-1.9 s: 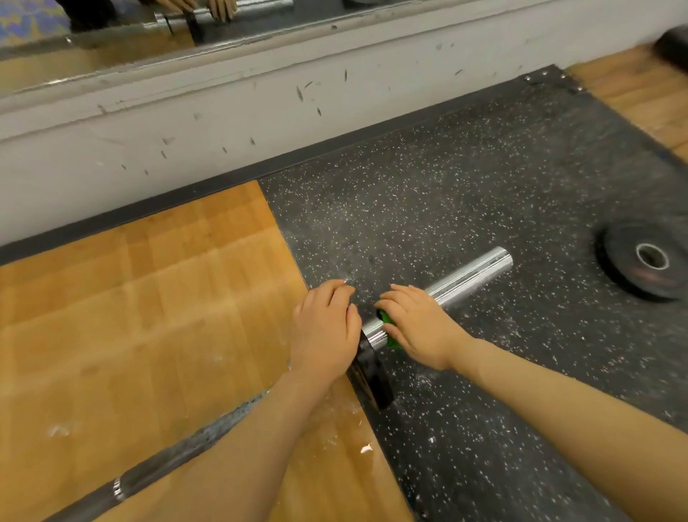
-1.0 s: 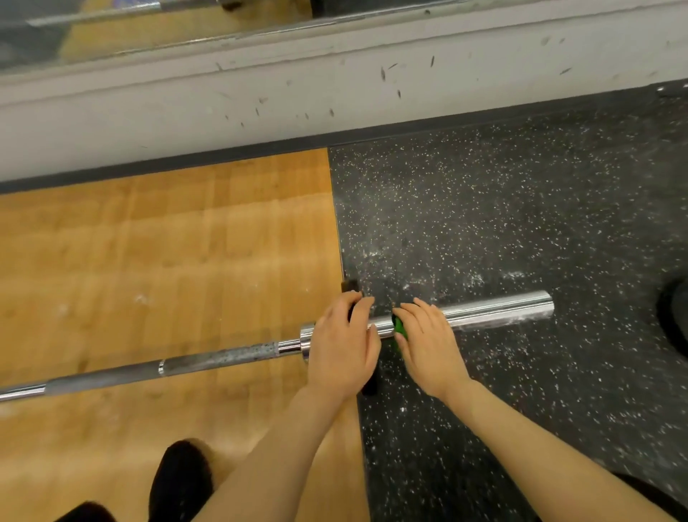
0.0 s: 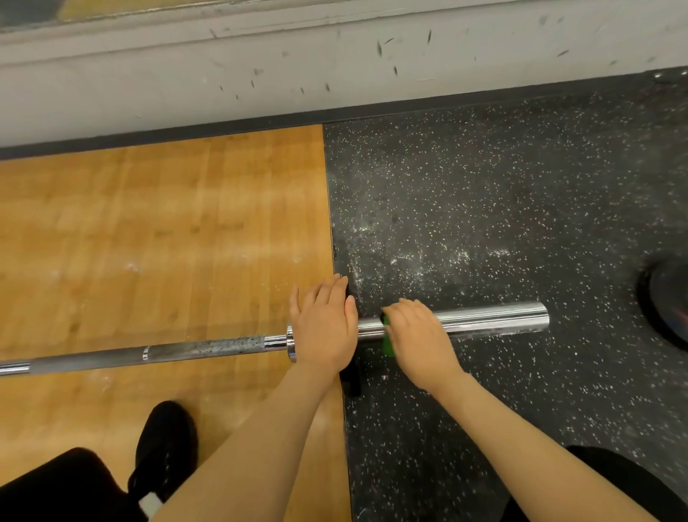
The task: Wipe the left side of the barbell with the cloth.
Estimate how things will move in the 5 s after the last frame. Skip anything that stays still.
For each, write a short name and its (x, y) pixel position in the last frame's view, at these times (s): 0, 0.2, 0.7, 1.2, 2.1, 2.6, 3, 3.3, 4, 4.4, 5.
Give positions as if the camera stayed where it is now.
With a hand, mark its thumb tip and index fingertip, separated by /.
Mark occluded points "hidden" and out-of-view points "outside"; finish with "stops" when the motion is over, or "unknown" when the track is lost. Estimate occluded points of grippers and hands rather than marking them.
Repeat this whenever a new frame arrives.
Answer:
green and black cloth: (387, 336) (393, 336) (400, 337) (369, 351) (412, 373) (448, 325) (402, 305) (420, 312) (454, 297) (438, 275) (431, 262)
barbell with small black plate: (288, 342) (288, 343) (287, 346) (288, 371) (288, 378) (290, 346) (292, 330) (291, 318) (289, 309) (291, 293) (286, 276)
left hand: (348, 294)/(345, 275) (349, 296)/(344, 278) (349, 301)/(343, 282) (347, 303)/(347, 300) (350, 321)/(353, 318) (359, 262)/(353, 262) (389, 303)/(378, 298) (385, 284)/(374, 283) (381, 264)/(374, 261) (376, 249)/(369, 245) (370, 223)/(361, 229)
right hand: (388, 326)/(385, 312) (396, 327)/(393, 317) (396, 318)/(399, 318) (366, 348)/(368, 348) (407, 360)/(409, 352) (446, 310)/(449, 293) (403, 304)/(403, 294) (419, 297)/(421, 287) (459, 280)/(458, 275) (443, 280)/(441, 261) (436, 255)/(434, 243)

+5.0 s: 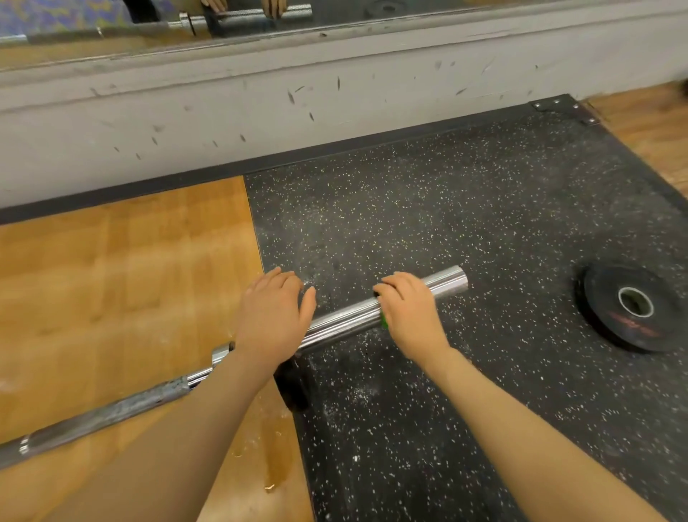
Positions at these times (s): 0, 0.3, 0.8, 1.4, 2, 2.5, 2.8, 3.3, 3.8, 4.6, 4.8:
green and black cloth: (383, 312) (399, 303) (359, 305) (328, 289) (388, 270) (396, 271) (395, 260) (362, 258) (332, 249) (325, 236) (363, 225)
barbell with small black plate: (214, 370) (211, 361) (213, 353) (209, 343) (207, 332) (205, 329) (204, 321) (202, 307) (198, 291) (199, 278) (197, 276)
left hand: (308, 285)/(300, 291) (300, 270)/(292, 283) (304, 273)/(298, 272) (303, 275)/(295, 282) (295, 261)/(291, 269) (293, 251)/(285, 271) (285, 239)/(280, 243) (297, 268)/(288, 262) (284, 239)/(276, 240) (281, 211)/(276, 209) (282, 212)/(278, 210)
right hand: (387, 303)/(383, 291) (398, 282)/(396, 276) (360, 294)/(358, 282) (334, 301)/(330, 283) (393, 261)/(392, 246) (401, 259)/(395, 243) (400, 246)/(395, 238) (363, 252)/(357, 233) (334, 248)/(325, 227) (318, 250)/(314, 222) (362, 241)/(354, 206)

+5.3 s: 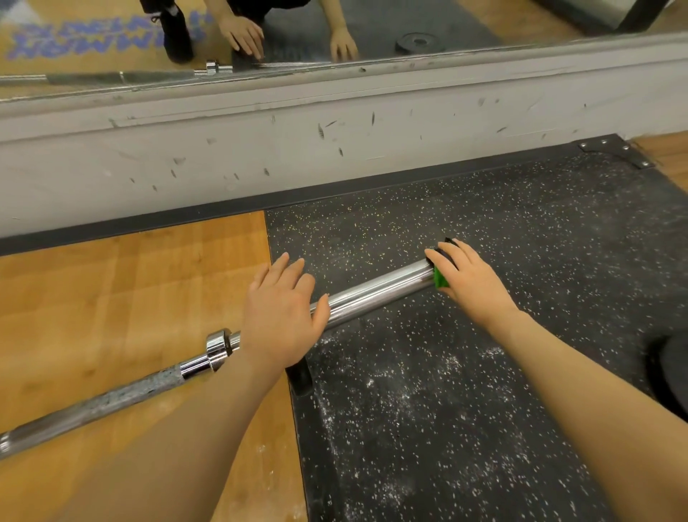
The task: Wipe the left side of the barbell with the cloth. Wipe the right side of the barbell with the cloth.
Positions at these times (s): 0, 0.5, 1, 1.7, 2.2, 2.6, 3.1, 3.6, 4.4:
green and black cloth: (440, 272) (437, 324) (429, 358) hidden hidden hidden hidden hidden hidden
barbell with small black plate: (210, 360) (207, 393) (137, 439) (137, 439) (137, 439) hidden hidden hidden hidden
left hand: (321, 294)/(305, 294) (323, 339)/(308, 328) (299, 322)/(300, 298) unknown
right hand: (447, 296)/(434, 256) (416, 320)/(424, 294) (391, 358)/(406, 316) unknown

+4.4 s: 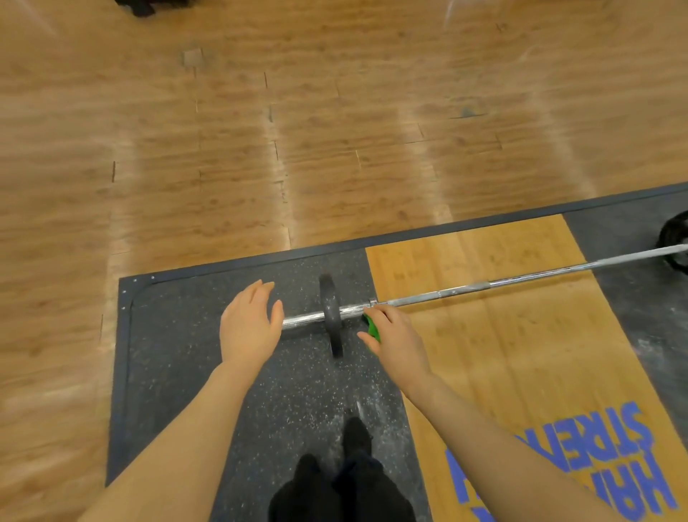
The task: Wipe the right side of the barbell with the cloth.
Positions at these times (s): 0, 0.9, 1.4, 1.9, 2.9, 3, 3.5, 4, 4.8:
green and black cloth: (372, 328) (286, 317) (281, 315) (286, 321) (297, 321) (299, 322) (304, 320) (286, 325) (277, 325)
barbell with large black plates: (505, 282) (505, 282) (505, 282) (505, 282) (505, 282) (505, 282) (505, 282) (397, 289) (400, 288)
left hand: (276, 303)/(267, 284) (255, 327)/(253, 316) (265, 323)/(264, 313) (277, 321)/(280, 310) (298, 326)/(291, 314) (302, 326)/(295, 312) (303, 331)/(300, 313) (290, 330)/(284, 316) (280, 330)/(274, 316)
right hand: (360, 332)/(365, 308) (280, 322)/(283, 309) (278, 316)/(281, 303) (287, 324)/(288, 307) (322, 314)/(326, 297) stops

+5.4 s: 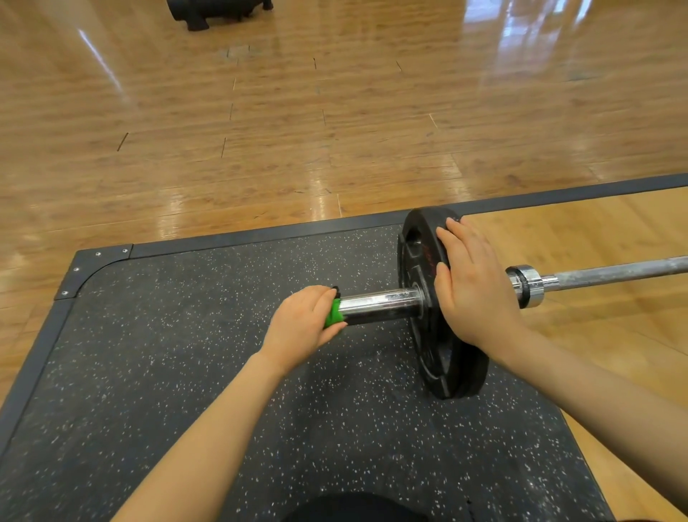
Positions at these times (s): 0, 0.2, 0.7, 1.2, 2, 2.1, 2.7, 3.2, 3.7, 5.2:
green and black cloth: (334, 311) (326, 313) (327, 311) (324, 344) (357, 440) (370, 424) (374, 418) (365, 420) (355, 425) (354, 505)
barbell with large black plates: (540, 284) (540, 285) (539, 283) (549, 301) (588, 358) (588, 360) (592, 365) (592, 367) (595, 368) (651, 412)
left hand: (344, 320)/(330, 295) (336, 323)/(322, 298) (328, 333)/(319, 300) (334, 347)/(315, 317) (371, 450)/(345, 402) (382, 430)/(357, 383) (385, 426)/(365, 395) (371, 415)/(351, 403) (362, 424)/(350, 390) (366, 517)/(347, 459)
right hand: (441, 261)/(443, 229) (440, 265)/(442, 235) (428, 240)/(428, 209) (451, 298)/(451, 254) (498, 391)/(489, 335) (508, 398)/(493, 339) (510, 408)/(493, 335) (509, 412)/(496, 339) (512, 417)/(496, 341) (516, 438)/(514, 357)

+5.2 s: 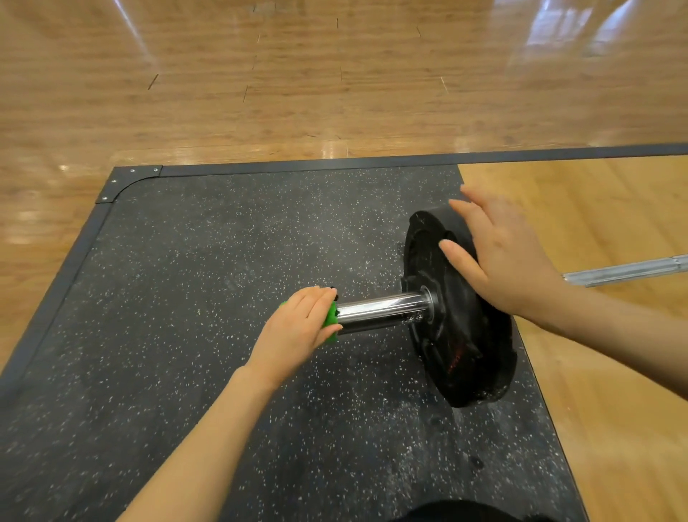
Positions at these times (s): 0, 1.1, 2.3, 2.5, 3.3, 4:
green and black cloth: (331, 317) (377, 350) (406, 337) (419, 335) (407, 338) (396, 330)
barbell with large black plates: (565, 281) (571, 315) (594, 312) (580, 316) (575, 310) (568, 298)
left hand: (338, 321)/(330, 292) (386, 363)/(376, 331) (414, 345)/(404, 307) (431, 346)/(413, 313) (409, 350)/(397, 317) (395, 343)/(386, 308)
right hand: (443, 241)/(455, 204) (453, 276)/(445, 253) (447, 261)/(441, 242) (459, 280)/(454, 257) (465, 286)/(452, 254) (455, 259)/(440, 231)

